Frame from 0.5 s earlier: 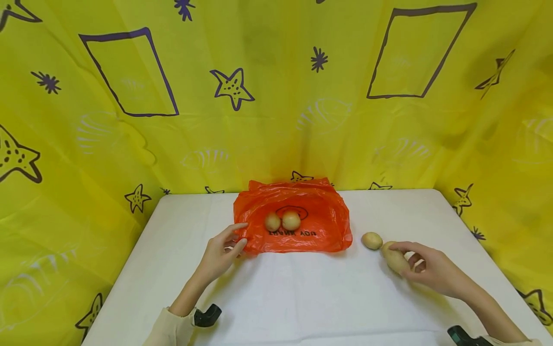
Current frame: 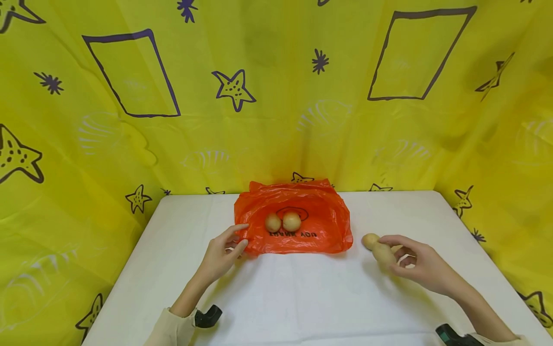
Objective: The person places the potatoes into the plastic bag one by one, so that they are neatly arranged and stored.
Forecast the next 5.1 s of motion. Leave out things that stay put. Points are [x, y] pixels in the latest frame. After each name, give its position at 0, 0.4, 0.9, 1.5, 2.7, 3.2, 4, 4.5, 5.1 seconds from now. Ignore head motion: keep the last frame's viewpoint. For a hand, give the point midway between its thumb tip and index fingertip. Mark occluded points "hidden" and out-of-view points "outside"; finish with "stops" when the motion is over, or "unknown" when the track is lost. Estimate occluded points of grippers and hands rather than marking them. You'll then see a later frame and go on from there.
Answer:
oblong yellow-brown potato: [384, 256] [364, 248] [339, 237] [322, 231] [311, 222] stops
right hand: [388, 257] [369, 250] [344, 240] [327, 234] [313, 221] [311, 220] stops

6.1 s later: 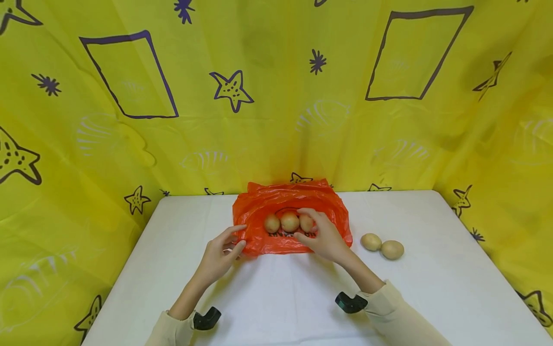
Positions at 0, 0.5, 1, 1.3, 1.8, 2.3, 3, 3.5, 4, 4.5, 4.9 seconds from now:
right hand: [300, 225] [303, 232] [308, 234] [319, 233] [354, 233] [389, 238] [401, 247] [398, 248] stops

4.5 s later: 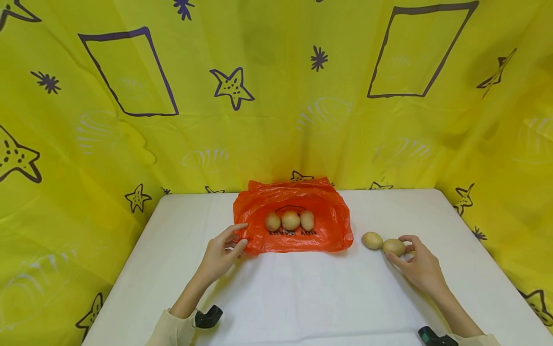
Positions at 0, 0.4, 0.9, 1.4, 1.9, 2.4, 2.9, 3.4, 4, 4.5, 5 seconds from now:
round yellow-brown potato: [393, 248] [393, 248] [399, 245] [401, 237] [396, 236] [381, 232] [362, 229] [338, 228] [310, 230] [293, 235] [284, 240]
right hand: [398, 247] [398, 248] [404, 244] [406, 237] [400, 236] [386, 234] [367, 232] [343, 230] [313, 232] [296, 236] [287, 240]

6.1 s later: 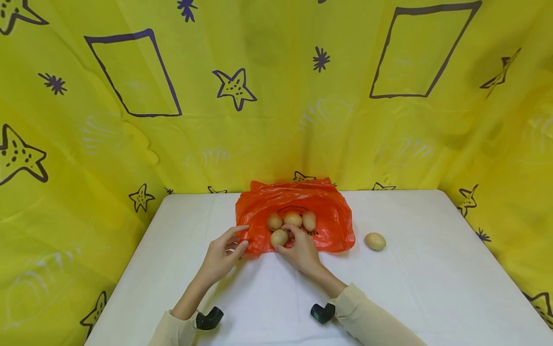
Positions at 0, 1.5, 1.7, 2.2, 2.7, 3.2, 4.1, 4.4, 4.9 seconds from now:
right hand: [283, 238] [282, 239] [283, 240] [289, 242] [303, 243] [332, 233] [372, 228] [378, 231] [379, 237]

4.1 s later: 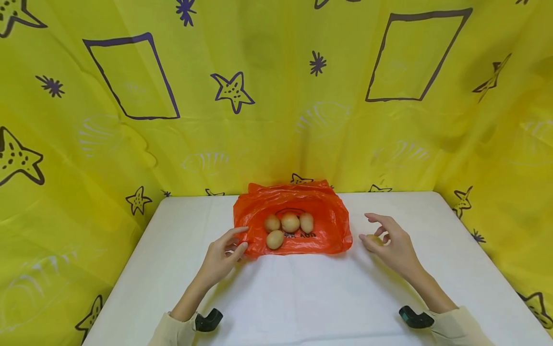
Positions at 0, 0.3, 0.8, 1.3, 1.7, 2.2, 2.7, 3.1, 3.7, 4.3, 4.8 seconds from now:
small yellow-brown potato: [372, 243] [372, 243] [372, 243] [372, 242] [371, 242] [372, 242] [375, 241] [378, 238] [377, 241] [361, 245] [342, 242]
right hand: [369, 229] [375, 232] [376, 238] [376, 241] [375, 243] [375, 243] [378, 241] [382, 240] [382, 243] [365, 246] [346, 243]

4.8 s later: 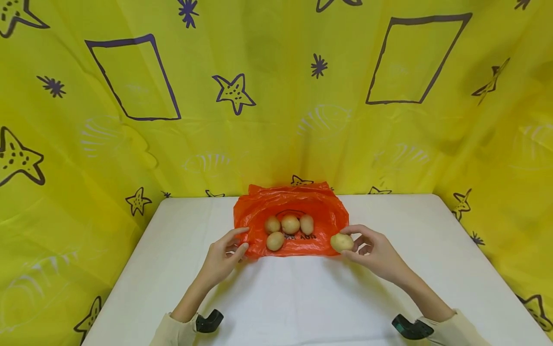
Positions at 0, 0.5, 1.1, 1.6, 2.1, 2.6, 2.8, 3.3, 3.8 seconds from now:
small yellow-brown potato: [342, 243] [320, 239] [304, 237] [301, 239] stops
right hand: [346, 244] [324, 242] [306, 238] [302, 240] stops

